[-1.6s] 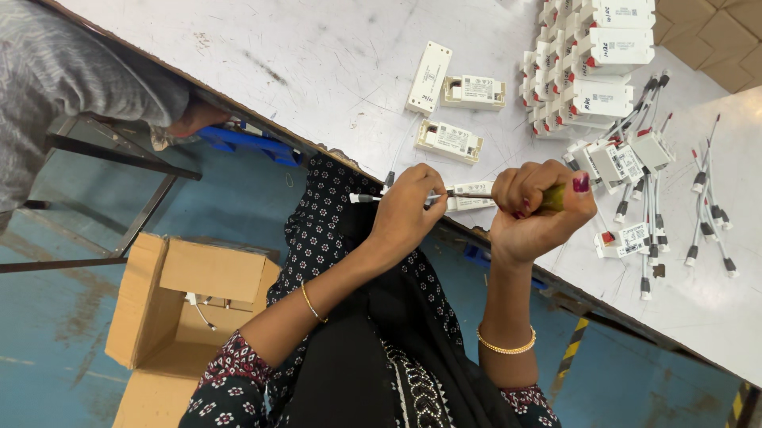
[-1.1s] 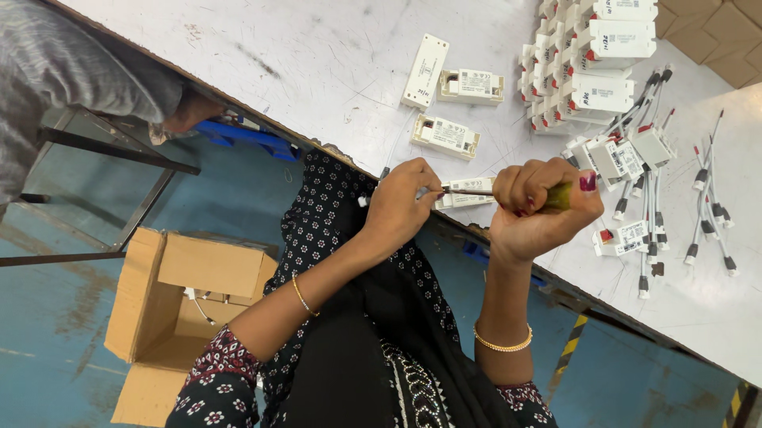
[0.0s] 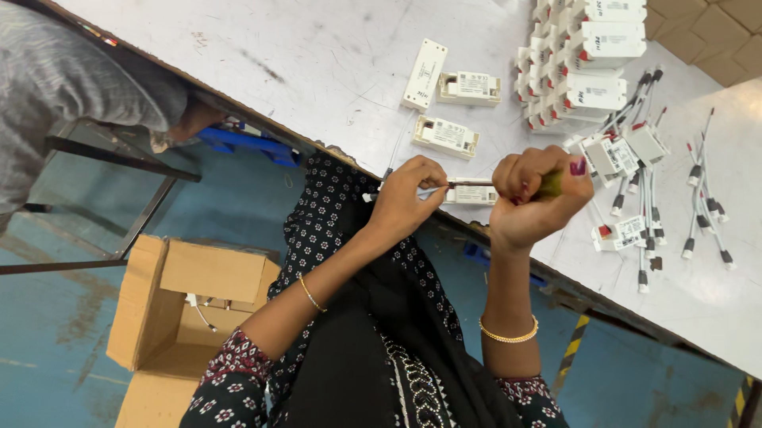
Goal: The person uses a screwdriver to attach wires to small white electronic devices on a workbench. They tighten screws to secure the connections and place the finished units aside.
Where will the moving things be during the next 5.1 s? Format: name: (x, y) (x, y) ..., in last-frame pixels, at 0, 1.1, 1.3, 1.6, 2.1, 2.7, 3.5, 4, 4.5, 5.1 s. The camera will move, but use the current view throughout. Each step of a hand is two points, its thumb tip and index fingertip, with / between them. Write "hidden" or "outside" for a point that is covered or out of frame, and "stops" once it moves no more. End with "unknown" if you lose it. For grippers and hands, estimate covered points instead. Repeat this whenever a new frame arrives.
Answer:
green-handled screwdriver: (530, 184) (525, 186) (524, 190) (521, 194) (518, 196) (522, 195) (550, 191) (559, 191) (514, 231) (535, 235)
white labelled electronic driver: (472, 193) (470, 196) (469, 199) (467, 202) (462, 201) (467, 201) (480, 202) (486, 202) (484, 230) (284, 13)
short grey connector wire: (407, 194) (412, 212) (415, 211) (410, 214) (406, 211) (396, 205) (411, 190) (419, 190) (417, 223) (255, 70)
left hand: (446, 190)/(444, 185) (440, 196)/(442, 185) (442, 197)/(441, 185) (442, 199)/(442, 188) (428, 202)/(437, 189) (440, 193)/(436, 188) (447, 194)/(450, 186) (454, 198)/(457, 188) (449, 216)/(447, 203) (286, 48)/outside
right hand: (584, 162)/(540, 191) (581, 165)/(532, 196) (579, 170)/(530, 201) (574, 175)/(530, 201) (571, 179)/(523, 207) (574, 177)/(528, 203) (613, 178)/(558, 201) (620, 178)/(566, 198) (485, 231)/(495, 199) (524, 219)/(527, 214)

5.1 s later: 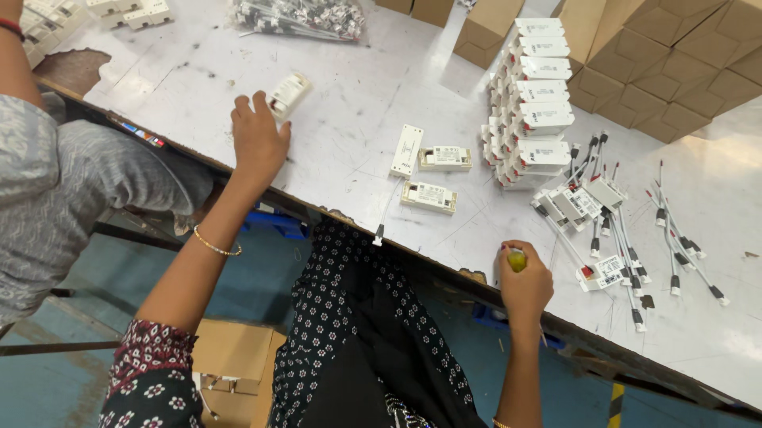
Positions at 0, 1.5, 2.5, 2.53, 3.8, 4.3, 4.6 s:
green-handled screwdriver: (518, 264) (459, 235) (600, 280) (600, 279) (752, 226) (517, 283) (442, 303)
white labelled electronic driver: (288, 95) (254, 74) stops
short grey connector wire: (264, 133) (228, 116) stops
white labelled electronic driver: (429, 197) (422, 212) (454, 232) stops
short grey connector wire: (660, 193) (660, 193) (660, 193) (660, 193) (711, 184) (448, 299) (389, 310)
left hand: (289, 120)/(262, 86) (321, 258)/(309, 224) (357, 216)/(364, 205) (357, 216)/(364, 205) (357, 214)/(364, 202) (415, 258)/(431, 240) (412, 278)/(425, 266)
right hand: (504, 249)/(508, 245) (430, 228)/(435, 201) (572, 260)/(586, 262) (573, 260)/(585, 261) (708, 156)/(711, 163) (479, 272)/(480, 291) (411, 294)/(408, 293)

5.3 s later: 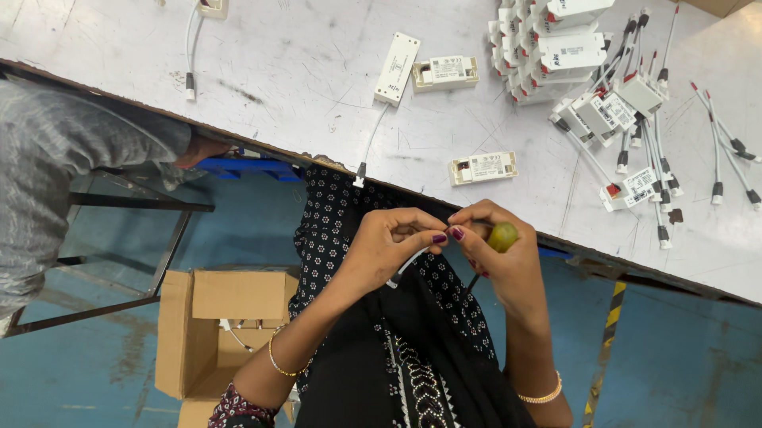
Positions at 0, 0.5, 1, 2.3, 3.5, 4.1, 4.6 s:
green-handled screwdriver: (497, 245) (478, 245) (581, 173) (503, 134) (499, 131) (481, 122) (478, 121)
white labelled electronic driver: (482, 168) (482, 168) (482, 168) (443, 134) (433, 157) (431, 153) (431, 151)
short grey connector wire: (413, 257) (419, 237) (429, 167) (398, 169) (370, 178) (367, 173) (366, 170)
left hand: (439, 236)/(447, 231) (437, 217)/(445, 216) (452, 162)/(448, 162) (416, 157)/(415, 159) (413, 162)/(411, 159) stops
right hand: (456, 230)/(454, 222) (463, 214)/(463, 218) (632, 122)/(609, 141) (519, 93)/(514, 113) (517, 80)/(515, 108) (497, 69)/(495, 92) (496, 67)/(494, 84)

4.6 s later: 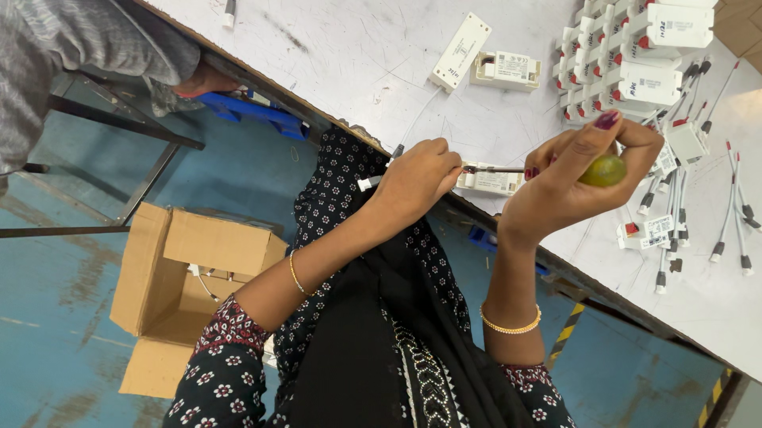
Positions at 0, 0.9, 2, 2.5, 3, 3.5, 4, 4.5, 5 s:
green-handled screwdriver: (566, 171) (571, 179) (584, 183) (583, 179) (583, 174) (571, 172) (569, 162) (571, 169) (574, 165)
right hand: (610, 124)/(594, 138) (619, 135)/(597, 155) (631, 140)/(607, 160) (627, 138)/(604, 156) (623, 129)/(598, 152) (615, 125)/(602, 147) (616, 117)/(601, 132) (616, 125)/(596, 144) (622, 123)/(605, 141)

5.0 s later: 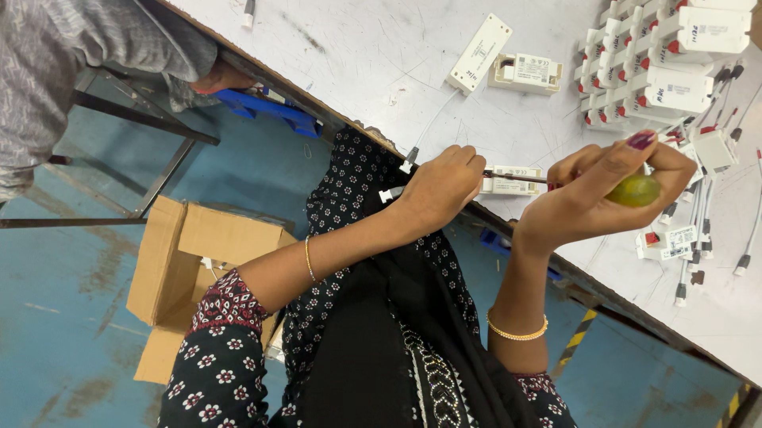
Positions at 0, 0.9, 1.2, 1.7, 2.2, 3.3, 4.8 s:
green-handled screwdriver: (592, 185) (601, 173) (606, 180) (616, 175) (587, 186) (562, 148) (482, 181)
white labelled electronic driver: (511, 182) (514, 176) (514, 179) (520, 177) (506, 170) (481, 170) (481, 170)
short grey connector wire: (430, 184) (432, 172) (439, 172) (442, 173) (435, 165) (416, 159) (424, 162)
left hand: (475, 180)/(472, 175) (479, 170)/(479, 162) (477, 176)/(484, 166) (487, 174)/(485, 166) (479, 164)/(476, 159) (455, 159)/(460, 155) (459, 165)/(460, 156)
right hand: (644, 145)/(625, 162) (650, 138)/(632, 154) (650, 141)/(636, 157) (665, 135)/(648, 155) (636, 155)/(621, 171) (537, 126)/(532, 130) (465, 166)/(472, 165)

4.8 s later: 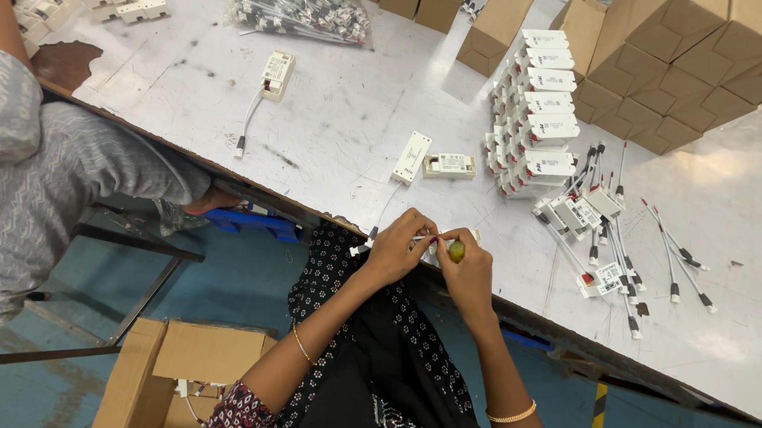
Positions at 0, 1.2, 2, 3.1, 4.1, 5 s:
green-handled screwdriver: (457, 252) (478, 251) (492, 247) (498, 247) (553, 199) (552, 201)
white labelled electronic driver: (454, 244) (455, 243) (469, 237) (475, 237) (481, 235) (481, 234)
short grey connector wire: (399, 241) (396, 245) (409, 249) (427, 250) (433, 250) (419, 265)
left hand: (432, 240)/(431, 232) (438, 251)/(437, 241) (446, 234)/(444, 224) (452, 237)/(453, 231) stops
right hand: (438, 240)/(444, 239) (458, 238)/(463, 230) (474, 231)/(479, 223) (478, 229)/(483, 225) (570, 160)/(557, 184) (566, 158)/(558, 188)

